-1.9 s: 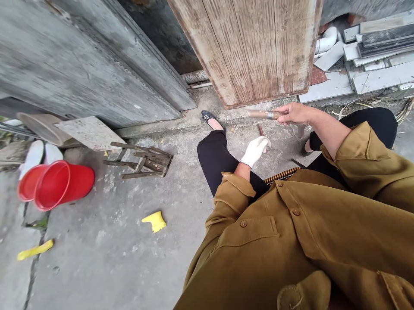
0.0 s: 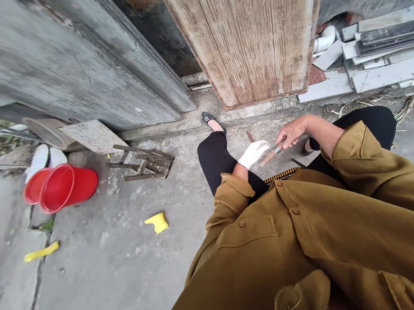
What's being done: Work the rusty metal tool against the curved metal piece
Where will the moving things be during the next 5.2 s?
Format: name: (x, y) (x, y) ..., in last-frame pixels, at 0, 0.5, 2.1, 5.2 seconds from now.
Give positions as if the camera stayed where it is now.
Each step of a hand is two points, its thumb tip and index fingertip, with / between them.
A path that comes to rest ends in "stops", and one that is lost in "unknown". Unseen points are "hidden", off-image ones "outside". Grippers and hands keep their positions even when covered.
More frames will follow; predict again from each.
wooden-handled curved metal tool: (277, 149) (274, 139) (271, 132) (271, 117)
short rusty metal bar: (250, 137) (244, 148) hidden hidden
left hand: (270, 145)/(270, 149) (275, 149)/(275, 156) (270, 141)/(269, 148) unknown
right hand: (284, 152)/(280, 152) (282, 142)/(282, 139) (276, 136)/(270, 134) (274, 123)/(272, 119)

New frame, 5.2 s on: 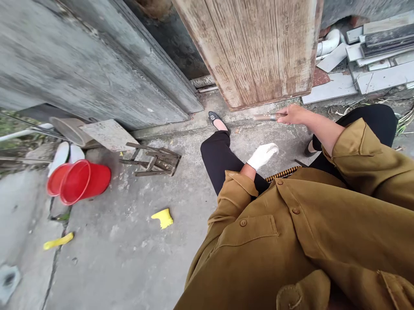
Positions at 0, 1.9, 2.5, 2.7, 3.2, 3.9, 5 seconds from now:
wooden-handled curved metal tool: (273, 117) (285, 142) (278, 117) (285, 135) (272, 124) (277, 128) (275, 115)
right hand: (276, 123)/(275, 119) (290, 143)/(288, 141) (282, 122)/(281, 118) (291, 136)/(289, 134) (277, 129)/(274, 129) (282, 131)/(276, 131) (278, 121)/(277, 121)

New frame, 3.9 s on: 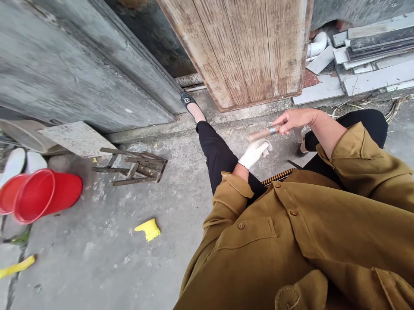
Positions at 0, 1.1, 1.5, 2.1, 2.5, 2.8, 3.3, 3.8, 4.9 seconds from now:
wooden-handled curved metal tool: (272, 131) (269, 117) (282, 154) (275, 119) (280, 154) (270, 114) (285, 147) (268, 119) (265, 141)
right hand: (277, 135)/(271, 134) (273, 124)/(271, 123) (287, 154)/(285, 152) (278, 125)/(277, 121) (288, 152)/(282, 152) (274, 119)/(272, 118) (292, 147)/(289, 146) (271, 123)/(269, 122) (268, 144)/(272, 146)

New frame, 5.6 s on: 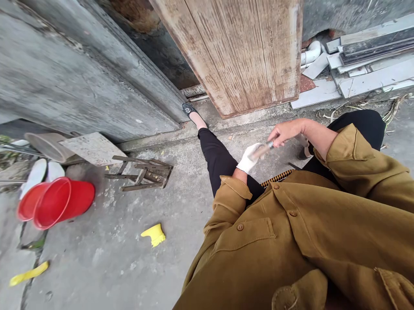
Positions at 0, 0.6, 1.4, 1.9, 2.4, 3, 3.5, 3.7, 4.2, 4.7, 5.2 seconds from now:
wooden-handled curved metal tool: (269, 145) (274, 144) (270, 136) (268, 118) (274, 154) (269, 123) (274, 156) (266, 129) (275, 139) (264, 124) (273, 144)
left hand: (265, 147)/(265, 151) (257, 144)/(261, 146) (266, 149)/(269, 151) (265, 147)/(268, 151) (261, 145)/(263, 147) (272, 150)/(273, 154) (262, 144)/(262, 148) (268, 145)/(270, 150) (271, 150)/(272, 155) (266, 144)/(269, 150) (263, 145)/(266, 148)
right hand: (275, 150)/(274, 149) (279, 147)/(279, 145) (275, 138)/(276, 137) (268, 122)/(270, 125) (279, 158)/(282, 155) (272, 127)/(276, 127) (280, 157)/(280, 156) (266, 134)/(271, 137) (279, 141)/(282, 138) (263, 126)/(268, 131) (276, 145)/(277, 144)

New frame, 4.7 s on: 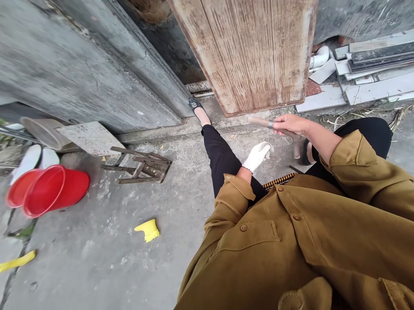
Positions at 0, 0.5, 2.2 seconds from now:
wooden-handled curved metal tool: (270, 125) (277, 146) (273, 155)
left hand: (270, 146)/(273, 151) (267, 147)/(269, 149) (266, 153)/(268, 156)
right hand: (269, 128)/(274, 132) (280, 148)/(281, 147) (279, 156)/(279, 155)

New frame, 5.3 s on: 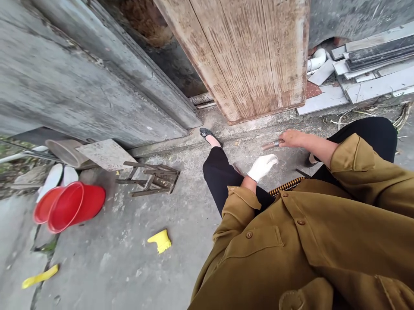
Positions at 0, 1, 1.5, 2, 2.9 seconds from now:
wooden-handled curved metal tool: (276, 143) (283, 158) (273, 142) (282, 161) (282, 159)
right hand: (281, 148)/(283, 146) (288, 158)/(289, 156) (277, 148)/(278, 149) (288, 162)/(288, 161) (288, 160)/(287, 160)

